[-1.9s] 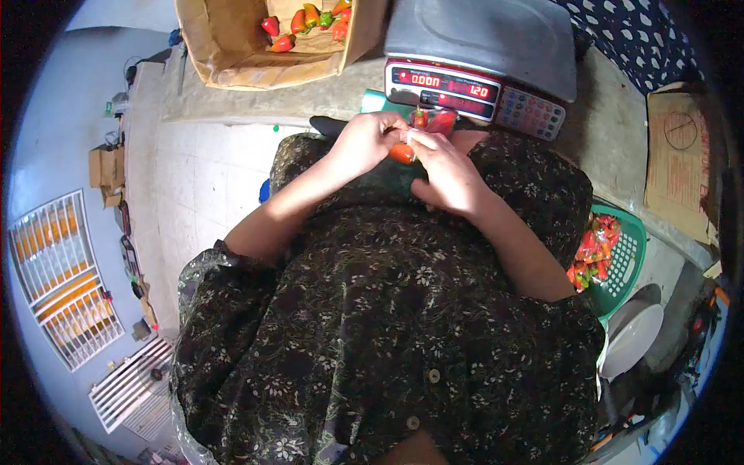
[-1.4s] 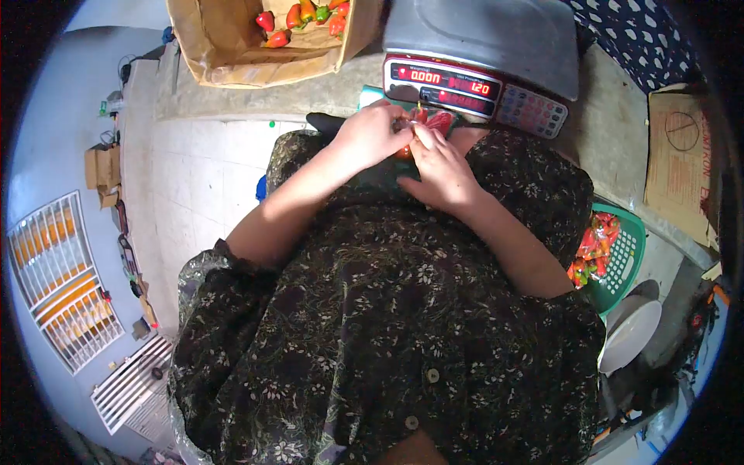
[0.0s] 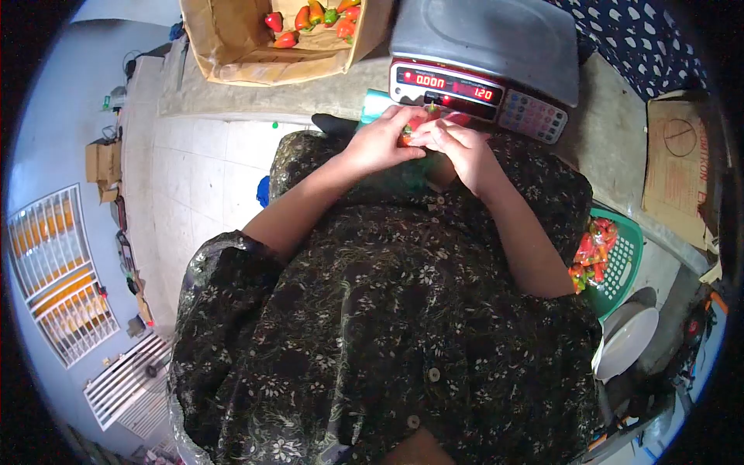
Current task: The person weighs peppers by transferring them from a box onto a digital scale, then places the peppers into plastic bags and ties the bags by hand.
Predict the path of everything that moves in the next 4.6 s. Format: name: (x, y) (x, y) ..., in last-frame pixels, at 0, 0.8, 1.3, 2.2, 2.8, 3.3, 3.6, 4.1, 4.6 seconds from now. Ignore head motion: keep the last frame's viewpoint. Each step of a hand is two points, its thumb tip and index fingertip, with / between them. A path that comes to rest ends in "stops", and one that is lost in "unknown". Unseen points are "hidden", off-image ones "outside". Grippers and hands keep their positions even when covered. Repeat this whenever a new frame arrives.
clear bag filled with peppers: (418, 131) (577, 221) (605, 253) (606, 243) stops
empty clear plastic bag: hidden hidden hidden hidden hidden hidden (414, 163) (387, 166) (394, 154)
small green pepper: (330, 16) (330, 16) (330, 16) (330, 16) (330, 16) (330, 16) (330, 16) (330, 16) outside
left hand: (423, 153)/(421, 114) (483, 121)/(500, 110) (393, 208)/(378, 205) (411, 152)/(410, 140) (399, 144)/(402, 128) (406, 165)/(403, 155) (412, 152)/(413, 146) (366, 66)/(361, 64) (328, 14)/(316, 2)
right hand: (435, 130)/(416, 139) (593, 218)/(567, 168) (620, 278)/(616, 261) (386, 166)/(388, 146) (395, 149)/(374, 125) (399, 160)/(406, 146) (406, 146)/(406, 128) (411, 148)/(421, 150) (404, 134)/(416, 139)

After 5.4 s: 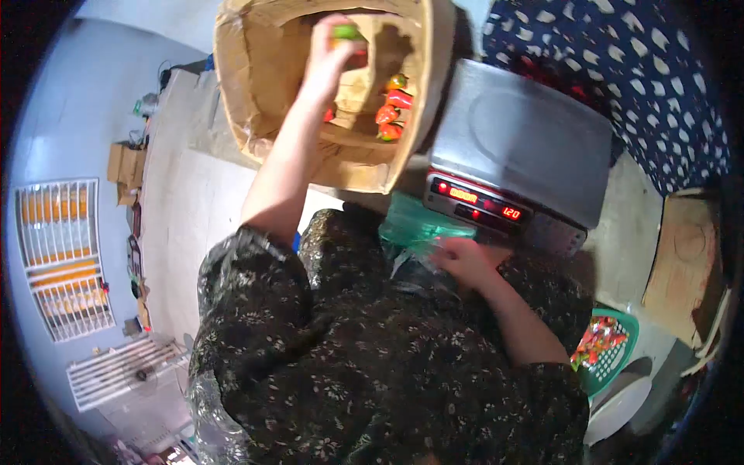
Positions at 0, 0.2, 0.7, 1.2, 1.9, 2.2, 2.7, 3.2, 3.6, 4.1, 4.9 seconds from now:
small green pepper: (345, 33) (411, 198) (532, 164) stops
yellow-orange pepper: (373, 71) (384, 59) (501, 118) (532, 140) stops
red-orange pepper: (366, 121) (378, 139) (516, 113) (521, 120) stops
long red pepper: (399, 100) (399, 100) (399, 100) (399, 100) (357, 46) (398, 54) (500, 139) (495, 144) stops
orange-green pepper: (396, 83) (396, 83) (396, 83) (396, 83) (373, 64) (415, 80) (494, 122) (480, 122) stops
small round orange-red pepper: (387, 115) (387, 115) (387, 115) (387, 115) hidden hidden hidden hidden hidden (446, 86) (552, 146)
left hand: (359, 44)/(348, 23) (455, 155)/(437, 86) (526, 169)/(550, 141) (350, 20)/(352, 12) (366, 54)/(364, 55) (424, 74)/(411, 44) (503, 157)/(491, 102) (365, 62)/(349, 37) (400, 137)/(403, 123) (460, 108)/(436, 77) (340, 37)/(322, 23)

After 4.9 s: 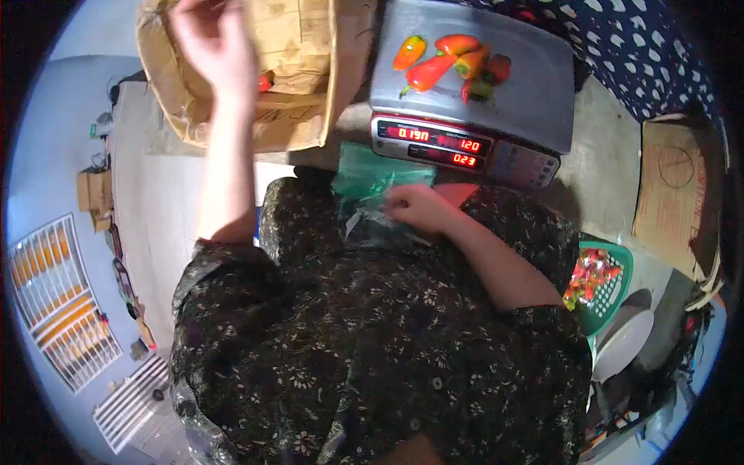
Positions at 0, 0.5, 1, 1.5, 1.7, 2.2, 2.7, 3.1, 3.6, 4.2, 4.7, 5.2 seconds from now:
empty clear plastic bag: (373, 226) (372, 225) (375, 224) (383, 222) (379, 220) (380, 218) (377, 214) (444, 217) (439, 225) (435, 228) (433, 227) (415, 236)
small green pepper: (478, 91) (478, 91) (478, 91) (478, 91) (478, 91) (478, 91) (478, 91) (478, 91) (491, 91) (600, 91) outside (272, 58)
plump red pepper: (265, 83) (265, 80) (238, 13) (531, 102) (524, 97) stops
left hand: (232, 1)/outside (268, 94)/(270, 71) (203, 16)/outside (522, 113)/(545, 90) (483, 134)/(495, 102) (375, 190)/(367, 188) (350, 183)/(350, 189) (411, 233)/(405, 224) (416, 230)/(414, 222) (421, 228)/(420, 224) (421, 223)/(424, 222) (419, 231)/(431, 220)
right hand: (392, 215)/(392, 211) (389, 215)/(387, 206) (389, 214)/(384, 204) (395, 222)/(395, 212) (389, 223)/(391, 214) (392, 196)/(394, 191) (407, 195)/(413, 190) (539, 113)/(546, 92) (496, 108)/(490, 81) (601, 91)/(601, 83) (557, 23)/outside (408, 227)/(405, 182)

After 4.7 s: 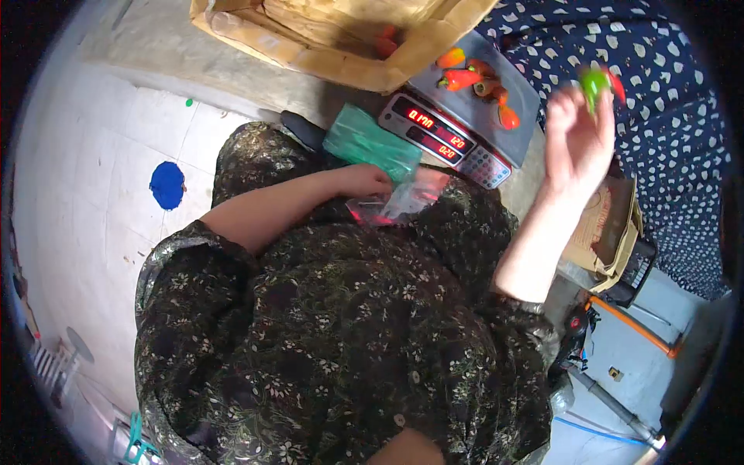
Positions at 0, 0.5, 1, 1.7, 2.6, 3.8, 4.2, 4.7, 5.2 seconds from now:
empty clear plastic bag: (398, 201) (386, 204) (384, 192) (345, 194) (348, 199) (401, 185) (448, 186) (427, 182) (449, 184)
small green pepper: (598, 86) outside stops
small round orange-red pepper: (500, 95) (500, 95) (500, 95) (500, 95) outside (333, 6) stops
left hand: (390, 194)/(386, 196) (395, 198)/(401, 193) (406, 140)/(408, 138) (491, 92)/(501, 77) outside (462, 197)/(454, 185) (472, 162)/(459, 155) (442, 162)/(448, 132) (477, 184)/(471, 161)
right hand: (606, 102)/(600, 83) (407, 187)/(410, 148) (410, 194)/(411, 196) (360, 212)/(359, 205) (371, 196)/(367, 193) (438, 151)/(420, 148) (459, 166)/(452, 175) (464, 179)/(456, 178) (478, 176)/(466, 172)

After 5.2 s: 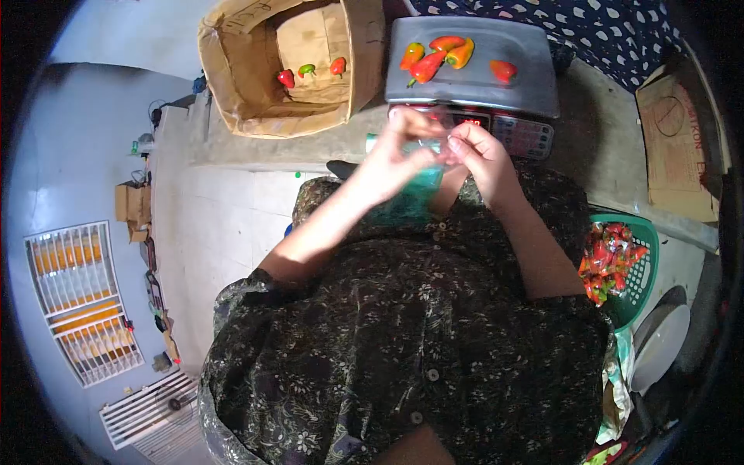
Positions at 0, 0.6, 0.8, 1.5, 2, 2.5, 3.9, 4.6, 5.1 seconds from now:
empty clear plastic bag: (418, 163) (399, 123) (382, 172) (410, 177) (449, 168) (425, 179) (432, 194) (465, 198) (442, 172)
left hand: (438, 150)/(428, 132) (285, 90)/(289, 83) (364, 110)/(367, 98) (371, 121)/(370, 116) (418, 148)/(430, 132) (404, 150)/(414, 103) (409, 127)/(410, 123) (486, 133)/(488, 112) (437, 126)/(438, 104)
right hand: (452, 142)/(445, 145) (495, 130)/(495, 120) (439, 163)/(445, 124) (448, 165)/(442, 167) (468, 124)/(448, 124) (450, 139)/(440, 141) (464, 133)/(453, 136) (490, 110)/(473, 129) (469, 127)/(464, 132)

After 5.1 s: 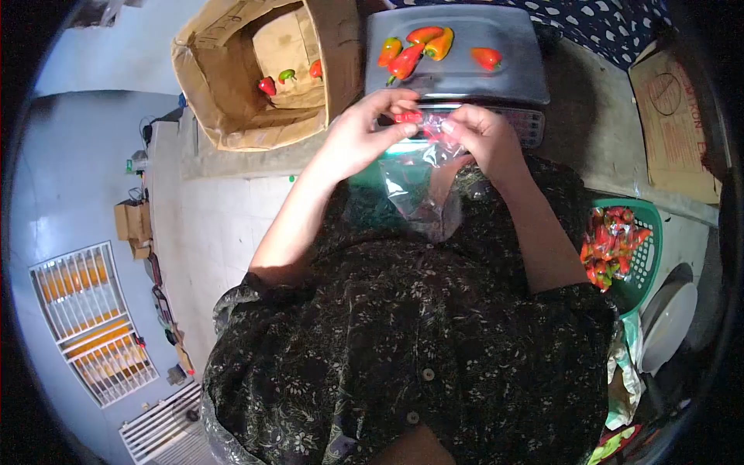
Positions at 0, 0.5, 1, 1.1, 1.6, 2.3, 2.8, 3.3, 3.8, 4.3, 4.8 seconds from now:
empty clear plastic bag: (423, 174) (420, 183) (423, 167) (421, 154) (425, 165) (433, 164) (438, 153) (434, 151) (437, 154) (413, 150) (430, 150)
left hand: (413, 127)/(413, 103) (421, 143)/(420, 135) (414, 127)/(411, 128) (418, 120)/(415, 124) (416, 144)/(416, 148) (419, 147)/(423, 139) (412, 145)/(407, 151) (418, 156)/(417, 145) (417, 154)/(405, 159) (380, 128)/(381, 135) (389, 127)/(401, 131)
right hand: (448, 124)/(444, 130) (443, 122)/(442, 126) (463, 122)/(472, 116) (431, 159)/(440, 151) (422, 149)/(428, 146) (419, 160)/(420, 156) (424, 151)/(421, 148) (429, 145)/(425, 150) (424, 145)/(420, 154) (428, 152)/(438, 156) (437, 136)/(434, 137)

